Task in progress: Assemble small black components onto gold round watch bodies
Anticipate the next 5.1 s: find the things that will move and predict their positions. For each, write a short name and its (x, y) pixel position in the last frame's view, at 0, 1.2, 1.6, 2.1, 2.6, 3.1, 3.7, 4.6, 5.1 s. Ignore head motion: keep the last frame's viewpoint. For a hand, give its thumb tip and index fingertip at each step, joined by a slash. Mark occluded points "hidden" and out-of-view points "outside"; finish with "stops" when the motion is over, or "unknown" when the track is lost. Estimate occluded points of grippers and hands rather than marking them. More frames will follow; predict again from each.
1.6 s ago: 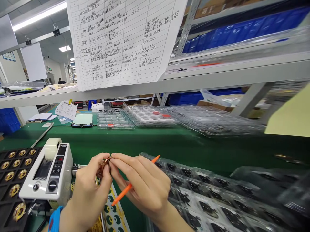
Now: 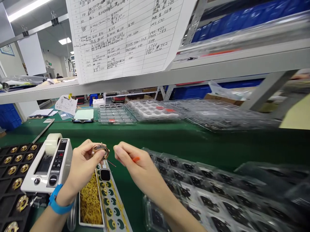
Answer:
orange plastic stick: (136, 159) (157, 174) (134, 168) (136, 162) (135, 162) (132, 161) (132, 162) (116, 160) (123, 128)
gold round watch body: (100, 151) (129, 145) (111, 158) (116, 163) (117, 164) (115, 164) (116, 164) (110, 152) (113, 154)
piece of clear tape: hidden hidden (72, 197) (115, 174) (116, 174) (113, 170) (112, 169) hidden hidden
left hand: (106, 150)/(109, 151) (43, 205)/(44, 218) (62, 189)/(61, 209) (109, 169)/(107, 184) (111, 170)/(106, 184) (108, 168)/(104, 183) (103, 162)/(109, 159) (30, 221)/(37, 214) outside
right hand: (113, 144)/(124, 164) (122, 164)/(123, 163) (117, 167)/(114, 176) (123, 162)/(129, 176) (122, 162)/(127, 176) (118, 162)/(126, 175) (120, 161)/(124, 174) (104, 149)/(108, 153) (115, 130)/(117, 134)

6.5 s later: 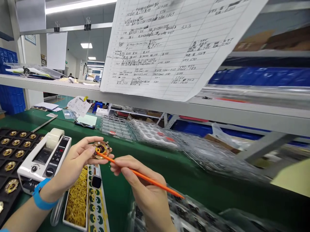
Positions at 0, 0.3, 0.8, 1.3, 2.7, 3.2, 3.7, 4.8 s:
orange plastic stick: (139, 175) (137, 185) (151, 187) (141, 192) (128, 182) (140, 176) (97, 164) (156, 167)
gold round watch body: (102, 150) (99, 151) (104, 154) (107, 154) (106, 159) (107, 155) (91, 141) (104, 157)
small yellow ring: (101, 150) (100, 151) (106, 157) (107, 156) (105, 161) (110, 165) (91, 161) hidden
left hand: (98, 144)/(104, 139) (98, 145)/(105, 140) (107, 153)/(109, 142) (105, 155)/(110, 144) (108, 165)/(116, 151) (105, 162)/(113, 148) (91, 144)/(92, 130) (105, 159)/(110, 149)
right hand: (120, 166)/(112, 166) (116, 173)/(107, 174) (123, 167)/(122, 161) (118, 170)/(113, 164) (113, 162)/(111, 161) (115, 166)/(118, 176) (96, 164)/(94, 167) (147, 160)/(148, 166)

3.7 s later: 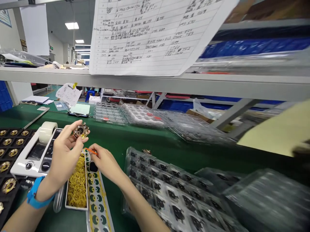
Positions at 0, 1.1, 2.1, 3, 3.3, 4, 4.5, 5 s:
orange plastic stick: (92, 151) (146, 145) (133, 149) (127, 152) (122, 153) (122, 149) (128, 170) (128, 168)
gold round watch body: (81, 131) (97, 146) (103, 143) (103, 142) (101, 141) (103, 140) (99, 146) (101, 150)
round watch back with black component: hidden (142, 146) (105, 144) (102, 144) (100, 142) (103, 140) (98, 145) (101, 150)
left hand: (83, 134)/(83, 120) (98, 147)/(103, 136) (104, 148)/(109, 133) (107, 147)/(107, 136) (104, 144)/(105, 136) (102, 143)/(106, 140) (104, 149)/(98, 146) (103, 151)/(107, 142)
right hand: (91, 152)/(90, 155) (138, 141)/(140, 145) (110, 142)/(107, 149) (109, 142)/(107, 149) (106, 143)/(106, 149) (108, 142)/(107, 146) (109, 148)/(106, 149) (109, 147)/(108, 148)

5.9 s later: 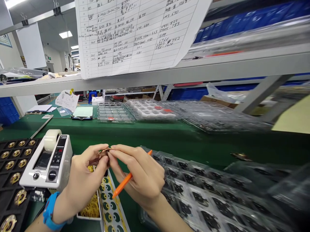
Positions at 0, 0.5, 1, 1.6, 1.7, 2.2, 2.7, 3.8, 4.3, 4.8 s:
orange plastic stick: (132, 174) (126, 170) (139, 174) (132, 183) (135, 183) (134, 183) (132, 180) (157, 206) (133, 186) (134, 186)
gold round watch body: (103, 153) (102, 151) (96, 156) (103, 153) (105, 154) (105, 156) (106, 156) (101, 156) (105, 158) (105, 159)
round watch back with black component: (103, 153) (102, 151) (96, 154) (102, 152) (104, 154) (105, 156) (106, 156) (100, 155) (104, 157) (105, 159)
left hand: (106, 157)/(110, 148) (102, 151)/(104, 153) (106, 155)/(100, 156) (108, 155)/(106, 143) (109, 158)/(108, 143) (108, 159)/(111, 150) (108, 157)/(109, 153) (107, 152)/(101, 152) (109, 158)/(113, 150) (108, 160)/(115, 152)
right hand: (112, 151)/(109, 153) (107, 150)/(107, 153) (114, 153)/(110, 154) (111, 158)/(106, 157) (112, 155)/(108, 155) (114, 155)/(110, 156) (111, 154)/(113, 156) (115, 163)/(112, 164) (113, 155)/(109, 157) (113, 157)/(110, 158)

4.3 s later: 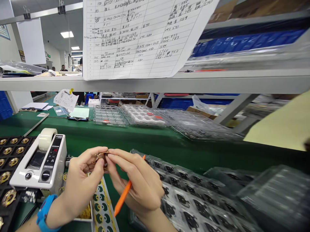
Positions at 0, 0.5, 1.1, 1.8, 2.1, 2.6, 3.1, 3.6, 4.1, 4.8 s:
orange plastic stick: (128, 187) (130, 187) (125, 184) (123, 187) (121, 185) (118, 184) (146, 172) (133, 191) (127, 181) (128, 164)
gold round watch body: (102, 159) (102, 160) (101, 157) (99, 159) (98, 158) (95, 156) (96, 159) (96, 161) (94, 157) (98, 155)
round watch back with black component: (101, 158) (102, 160) (101, 157) (99, 159) (98, 158) (95, 156) (95, 157) (95, 160) (94, 156) (98, 155)
left hand: (105, 159)/(110, 151) (104, 161)/(112, 153) (102, 159)/(107, 151) (103, 159)/(108, 155) (100, 157)/(107, 155) (99, 155)/(104, 154) (102, 158)/(99, 154) (99, 166)/(100, 163) (103, 162)/(100, 160) (93, 158)/(102, 158)
right hand: (110, 156)/(106, 157) (110, 158)/(107, 159) (109, 155)/(105, 157) (107, 158)/(104, 159) (106, 157)/(102, 157) (104, 158)/(100, 157) (122, 151)/(117, 151) (107, 163)/(106, 173) (104, 159)/(110, 173) (104, 156)/(104, 168)

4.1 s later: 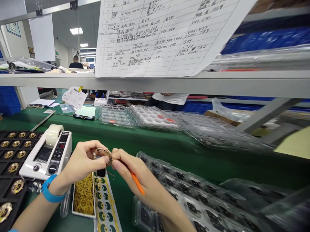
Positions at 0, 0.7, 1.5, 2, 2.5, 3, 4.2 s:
orange plastic stick: (137, 182) (140, 164) (150, 164) (156, 164) (144, 155) (148, 159) (150, 162)
gold round watch body: (102, 155) (107, 153) (118, 149) (124, 147) (114, 154) (116, 160) (118, 161)
round watch back with black component: (102, 154) (107, 153) (117, 149) (123, 147) (114, 154) (116, 160) (118, 161)
piece of clear tape: hidden hidden hidden (51, 196) (119, 171) (118, 164) (120, 166)
left hand: (111, 160)/(108, 158) (101, 156)/(111, 156) (32, 194)/(46, 197) (47, 198)/(48, 211) (108, 163)/(98, 179) (115, 161)/(105, 174) (115, 163)/(105, 176)
right hand: (112, 157)/(119, 172) (114, 154)/(113, 166) unknown

